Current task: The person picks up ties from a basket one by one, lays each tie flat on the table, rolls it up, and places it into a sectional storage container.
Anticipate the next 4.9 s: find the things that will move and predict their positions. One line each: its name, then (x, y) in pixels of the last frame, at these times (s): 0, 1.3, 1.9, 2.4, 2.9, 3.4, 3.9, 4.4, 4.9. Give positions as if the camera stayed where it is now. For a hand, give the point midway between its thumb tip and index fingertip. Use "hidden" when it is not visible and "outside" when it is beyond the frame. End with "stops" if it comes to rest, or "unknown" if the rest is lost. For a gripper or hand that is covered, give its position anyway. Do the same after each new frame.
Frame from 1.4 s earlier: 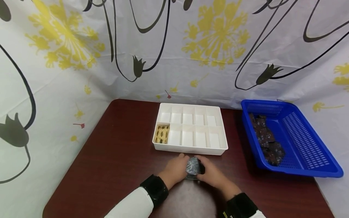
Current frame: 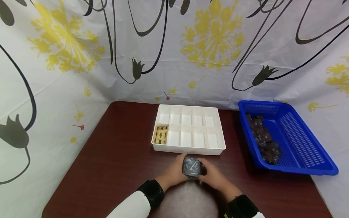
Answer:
gray patterned tie: (191, 168) (192, 175) (192, 172) (180, 144) (177, 134) (178, 134) (180, 132) (176, 127) (176, 128)
left hand: (191, 167) (191, 166) (196, 165) (181, 140) (176, 132) (178, 130) (180, 134) stops
right hand: (198, 170) (196, 173) (193, 166) (213, 145) (223, 143) (221, 144) stops

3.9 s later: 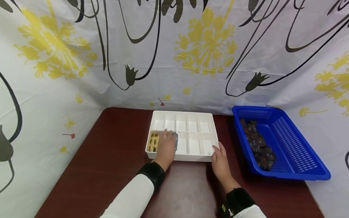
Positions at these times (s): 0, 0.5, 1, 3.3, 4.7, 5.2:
gray patterned tie: (175, 139) (170, 134) (170, 135) (169, 144) stops
dark brown floral tie: (258, 145) (258, 145) (258, 145) (257, 140) (286, 122) (313, 103)
left hand: (175, 140) (176, 141) (176, 140) (257, 169) (255, 164) (265, 145)
right hand: (216, 150) (216, 150) (216, 151) (264, 163) (302, 116) (348, 83)

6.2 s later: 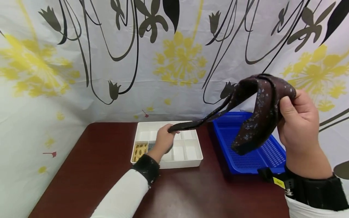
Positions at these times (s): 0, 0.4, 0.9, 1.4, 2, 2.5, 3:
dark brown floral tie: (243, 91) (204, 144) (196, 171) (191, 185) (187, 185) stops
left hand: (180, 131) (155, 141) (147, 167) (145, 188) (136, 190) (128, 193) (128, 192)

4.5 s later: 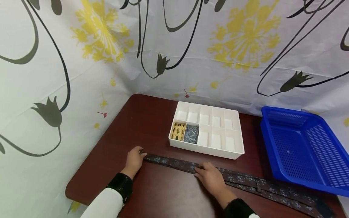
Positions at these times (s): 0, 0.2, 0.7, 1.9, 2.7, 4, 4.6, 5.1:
dark brown floral tie: (229, 177) (228, 176) (223, 176) stops
left hand: (146, 152) (146, 153) (146, 156) (156, 157) (158, 160) (171, 164) (167, 163) (171, 162)
right hand: (197, 173) (191, 170) (165, 163) (160, 157) (161, 159) (171, 161) (171, 160) (175, 160)

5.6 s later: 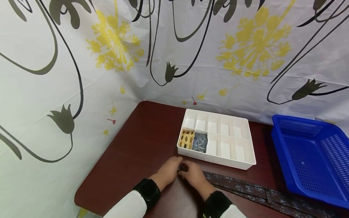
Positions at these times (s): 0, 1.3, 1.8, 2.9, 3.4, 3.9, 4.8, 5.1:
left hand: (181, 169) (182, 173) (183, 174) (186, 173) (188, 174) unknown
right hand: (181, 169) (185, 171) (184, 171) (188, 172) (189, 173) (190, 170) stops

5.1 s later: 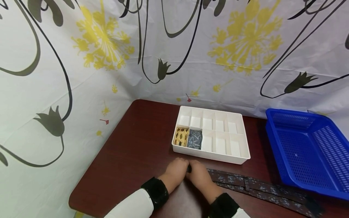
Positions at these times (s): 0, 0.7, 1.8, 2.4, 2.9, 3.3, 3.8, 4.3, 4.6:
left hand: (186, 170) (187, 174) (189, 173) (192, 173) (194, 174) (194, 176) (193, 175) (196, 177) (197, 177)
right hand: (188, 170) (189, 172) (192, 171) (194, 173) (196, 174) (196, 175) (196, 173) (197, 175) (198, 176)

